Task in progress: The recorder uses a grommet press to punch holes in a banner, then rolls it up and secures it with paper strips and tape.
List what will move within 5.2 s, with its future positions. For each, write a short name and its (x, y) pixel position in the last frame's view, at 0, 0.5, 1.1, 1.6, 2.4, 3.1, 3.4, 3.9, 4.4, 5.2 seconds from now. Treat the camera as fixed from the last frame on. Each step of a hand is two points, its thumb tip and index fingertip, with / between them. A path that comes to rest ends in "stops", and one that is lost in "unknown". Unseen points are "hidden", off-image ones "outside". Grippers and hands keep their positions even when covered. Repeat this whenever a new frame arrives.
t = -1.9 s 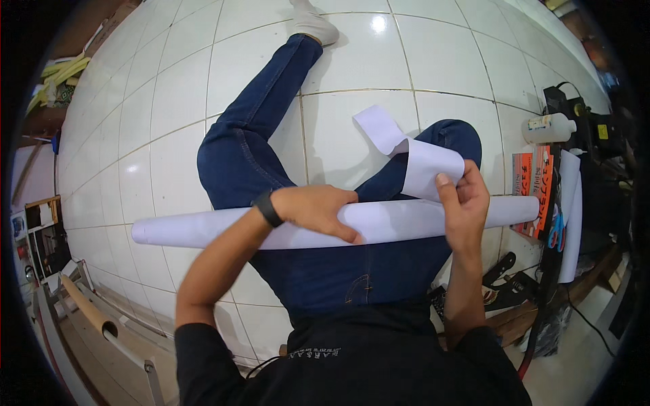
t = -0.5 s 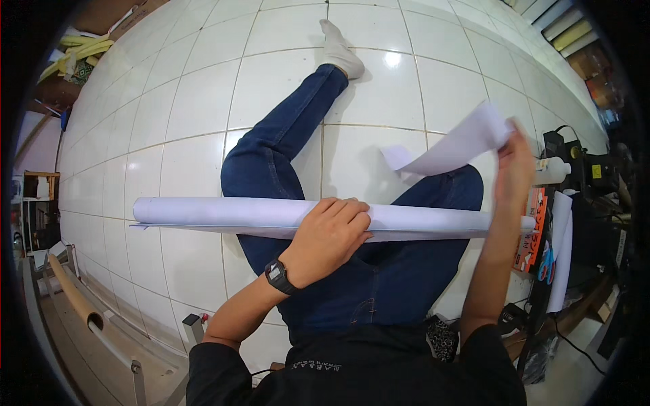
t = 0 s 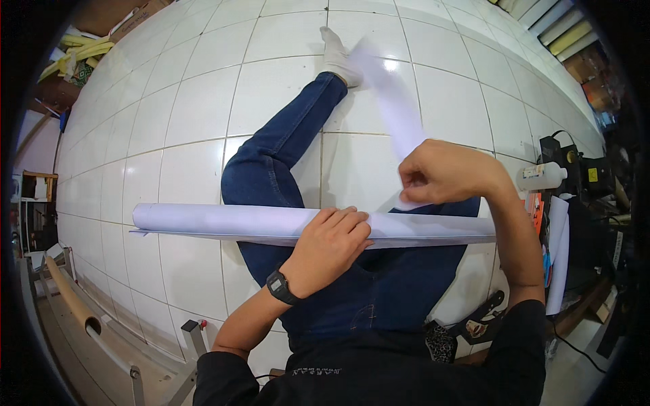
rolled white banner: (340, 225) (338, 228) (349, 229) (353, 228) (356, 227) (359, 229) (359, 224) (365, 213) (357, 213) (365, 206)
white paper strip: (398, 112) (366, 172) (382, 185) (398, 204) (396, 207) (384, 196) (381, 190) (379, 233) (400, 262) (390, 203)
left hand: (367, 243)/(362, 232) (367, 247)/(363, 238) (368, 251)/(365, 243) (364, 253)/(360, 244) (364, 255)/(359, 247) (371, 246)/(383, 215) (353, 234)/(382, 200) (351, 224)/(378, 192) (345, 231)/(368, 192) (371, 215)/(378, 193)
right hand: (413, 197)/(421, 189) (395, 218)/(385, 196) (398, 197)/(398, 163) (419, 231)/(422, 186) (413, 237)/(412, 201) (413, 243)/(421, 224) (393, 258)/(391, 240) (380, 245)/(378, 224) (419, 246)/(393, 246) (415, 218)/(415, 191)

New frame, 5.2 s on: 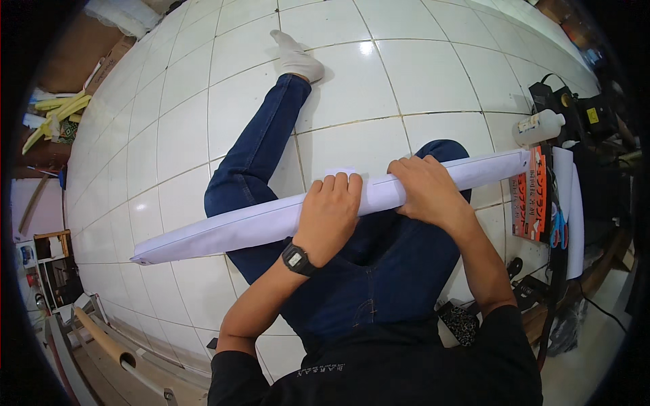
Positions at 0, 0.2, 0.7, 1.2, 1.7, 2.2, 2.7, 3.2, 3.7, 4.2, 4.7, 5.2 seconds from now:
rolled white banner: (343, 201) (345, 205) (359, 206) (350, 224) (340, 215) (340, 214) (344, 208) (343, 206) (343, 207) (341, 208) (340, 208) (364, 207)
white paper strip: (370, 193) (372, 201) (377, 202) (380, 216) (374, 209) (369, 208) (371, 204) (369, 202) (365, 203) (368, 203) (368, 203) (382, 204)
left hand: (353, 209)/(353, 186) (347, 213)/(346, 192) (344, 223)/(349, 200) (353, 242)/(355, 213) (344, 225)/(349, 198) (341, 226)/(338, 204) (343, 215)/(341, 199) (350, 221)/(344, 195) (350, 232)/(345, 194) (358, 224)/(350, 194) (356, 226)/(344, 192) (346, 225)/(354, 191)
right hand: (401, 202)/(394, 175) (399, 202)/(393, 182) (404, 219)/(394, 180) (401, 221)/(393, 193) (391, 216)/(382, 191) (390, 220)/(385, 192) (396, 211)/(392, 182) (387, 218)/(385, 188) (374, 212)/(376, 188) (374, 213)/(376, 189) (390, 218)/(381, 190) (409, 218)/(404, 186)

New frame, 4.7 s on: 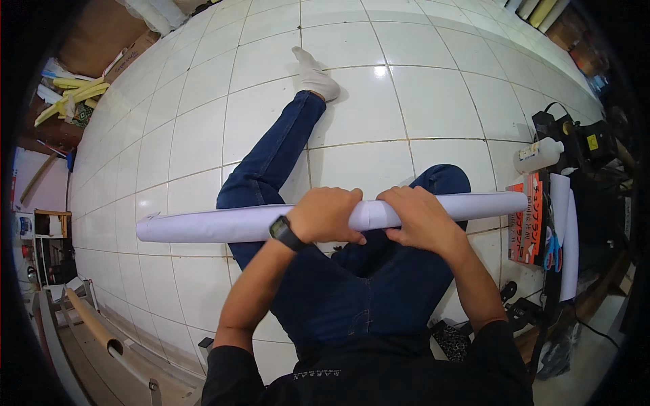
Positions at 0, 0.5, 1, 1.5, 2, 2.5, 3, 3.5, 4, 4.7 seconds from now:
rolled white banner: (345, 217) (367, 218) (356, 220) (364, 221) (349, 223) (354, 223) (343, 223) (335, 228) (325, 223) (320, 225)
white paper strip: (372, 215) (384, 217) (365, 220) (366, 221) (364, 221) (358, 223) (362, 221) (359, 226) (356, 220) (348, 222)
small glue bottle: hidden hidden (580, 169) (567, 174) (563, 165) (560, 157) (568, 157) (517, 125) (392, 186) (376, 202)
left hand: (358, 236)/(350, 203) (349, 234)/(359, 202) (347, 237)/(347, 208) (352, 226)/(354, 197) (343, 221)/(339, 204) (341, 220)/(333, 208) (348, 219)/(342, 207) (346, 235)/(342, 225) (345, 222)/(341, 218) (338, 235)/(346, 224)
right hand: (391, 231)/(384, 204) (408, 233)/(406, 202) (497, 158)/(511, 143) (568, 170)/(575, 180) (568, 169)/(575, 178) (562, 162)/(568, 159) (566, 158)/(573, 163) (521, 132)/(517, 123) (398, 192)/(395, 186) (382, 210)/(384, 202)

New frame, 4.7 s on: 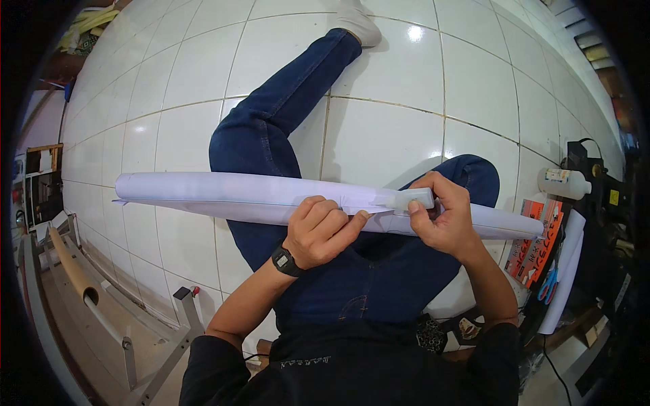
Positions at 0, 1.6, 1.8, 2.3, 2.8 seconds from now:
rolled white banner: (333, 204) (378, 208) (380, 209) (378, 206) (374, 205)
white paper strip: (368, 207) (381, 209) (377, 208) (367, 204) (363, 204)
small glue bottle: (411, 199) (620, 208) (616, 204) (583, 202) (583, 202)
left hand: (352, 219)/(366, 211) (353, 205)/(372, 198) (351, 208)/(366, 198) (347, 220)/(359, 195) (350, 234)/(363, 194)
right hand: (411, 204)/(415, 195) (612, 206)/(615, 199) (614, 203)/(616, 202) (580, 201)/(583, 205) (589, 201)/(594, 210)

